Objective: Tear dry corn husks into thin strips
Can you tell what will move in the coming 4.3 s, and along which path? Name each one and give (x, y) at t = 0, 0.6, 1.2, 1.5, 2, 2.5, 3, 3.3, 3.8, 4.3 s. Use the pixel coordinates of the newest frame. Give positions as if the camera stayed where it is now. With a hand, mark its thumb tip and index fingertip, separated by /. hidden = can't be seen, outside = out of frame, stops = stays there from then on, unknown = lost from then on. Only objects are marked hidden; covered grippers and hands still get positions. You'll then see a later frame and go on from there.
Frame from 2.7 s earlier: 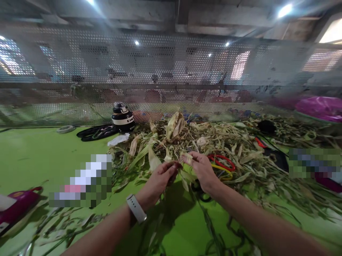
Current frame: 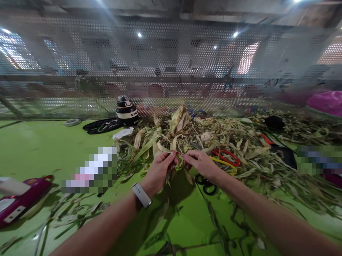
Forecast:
pale dry corn husk split into strips: (178, 156) (177, 154) (174, 155) (176, 153) (176, 153) (184, 161) (184, 158) (184, 159) (185, 160) (187, 158)
left hand: (178, 152)/(178, 161) (179, 153)/(182, 151) (177, 153)/(178, 155) (179, 154)/(178, 161) (180, 154)/(177, 160) (186, 160)/(185, 164) (185, 160)/(182, 168) (185, 160)/(183, 167) (187, 163)/(186, 167) (186, 161)/(184, 169)
right hand: (181, 155)/(186, 165) (175, 166)/(182, 174) (177, 165)/(182, 175) (181, 158)/(183, 163) (178, 164)/(185, 173) (186, 150)/(189, 163) (194, 142)/(196, 154) (192, 145)/(194, 157) (189, 147)/(192, 160) (194, 142)/(197, 155)

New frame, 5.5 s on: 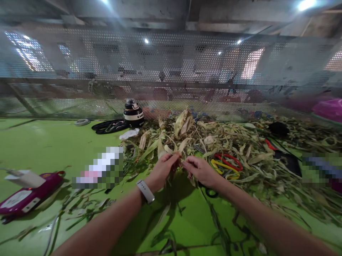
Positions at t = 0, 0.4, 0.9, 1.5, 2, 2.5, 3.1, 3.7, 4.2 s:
pale dry corn husk split into strips: (180, 156) (180, 155) (179, 156) (184, 154) (188, 152) (175, 156) (184, 157) stops
left hand: (182, 153)/(180, 161) (180, 153)/(179, 157) (180, 156)/(180, 157) (181, 155)/(180, 149) (193, 167)/(194, 160) (177, 153)/(177, 153) (187, 162)/(188, 162) (187, 159)/(179, 150) (188, 158)/(186, 157)
right hand: (182, 163)/(187, 170) (187, 156)/(190, 163) (184, 164)/(186, 164) (192, 152)/(193, 158) (193, 152)/(193, 156) (179, 169)/(181, 174) (189, 156)/(190, 158) stops

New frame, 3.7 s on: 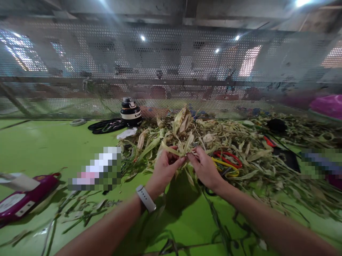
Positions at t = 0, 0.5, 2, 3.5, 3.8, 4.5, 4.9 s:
left hand: (186, 158)/(178, 149) (187, 157)/(185, 155) (182, 159)/(184, 151) (183, 154)/(178, 151) (177, 153)/(175, 151) (187, 159)/(187, 156) (182, 154)/(180, 154)
right hand: (188, 154)/(189, 157) (188, 153)/(189, 157) (185, 155)/(187, 158) (185, 157)/(187, 155) (181, 166)/(182, 167) (191, 150)/(193, 154) (193, 147)/(193, 143)

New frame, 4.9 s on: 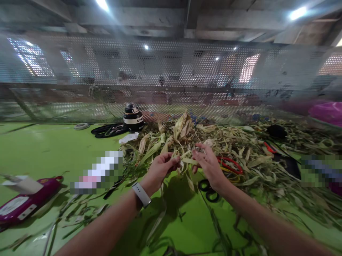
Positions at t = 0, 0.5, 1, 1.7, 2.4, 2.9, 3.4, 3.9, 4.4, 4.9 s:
pale dry corn husk split into strips: (183, 159) (182, 158) (184, 162) (185, 161) (191, 171) (190, 173) (186, 163) (186, 163) (187, 166) (188, 167)
left hand: (183, 159)/(180, 159) (184, 160)/(182, 160) (183, 163)/(184, 159) (184, 166)/(186, 164) (193, 180)/(193, 185) (195, 176)/(191, 184) (185, 164)/(186, 165) (185, 170)/(186, 165) (184, 169)/(188, 168) (185, 168)/(187, 170)
right hand: (193, 152)/(194, 148) (187, 162)/(186, 163) (186, 165)/(188, 170) (185, 162)/(189, 158) (189, 157)/(189, 159) (189, 156)/(189, 159) (194, 164)/(190, 158) (193, 158)/(191, 156) (195, 163)/(190, 159) (193, 165)/(191, 168)

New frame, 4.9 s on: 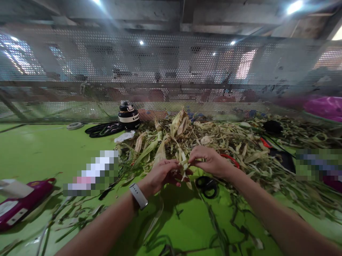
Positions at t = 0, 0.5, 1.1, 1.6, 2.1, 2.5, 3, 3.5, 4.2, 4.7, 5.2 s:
pale dry corn husk split into strips: (185, 164) (185, 162) (185, 163) (185, 165) (183, 162) (183, 161) (183, 162) (183, 164) (180, 161) stops
left hand: (182, 166)/(184, 167) (182, 166)/(182, 163) (183, 166)/(181, 165) (190, 171)/(187, 168) (187, 167)/(185, 165) (183, 164)/(183, 162) (188, 169)/(185, 165) (187, 167)/(187, 172) (182, 161)/(183, 163) (181, 159)/(180, 162) (182, 159)/(183, 158)
right hand: (190, 163)/(189, 165) (193, 155)/(188, 157) (195, 157)/(185, 151) (186, 158)/(192, 164) (185, 158)/(186, 158) (188, 158)/(186, 157) (186, 157)/(187, 158) (185, 159)/(186, 160) (185, 157)/(188, 168) (188, 152)/(192, 160) (179, 166)/(181, 172)

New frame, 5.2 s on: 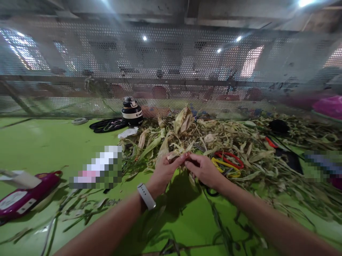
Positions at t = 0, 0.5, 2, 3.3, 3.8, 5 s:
pale dry corn husk split into strips: (184, 157) (183, 157) (184, 165) (189, 164) (186, 160) (184, 157)
left hand: (186, 156)/(187, 155) (182, 150)/(184, 151) (198, 174)/(195, 179) (191, 161)/(193, 176) (187, 156)/(191, 166) (186, 154)/(184, 162)
right hand: (183, 163)/(185, 169) (185, 163)/(189, 170) (184, 164)/(182, 162) (187, 156)/(193, 164) (194, 144)/(196, 154) (185, 161)/(191, 169)

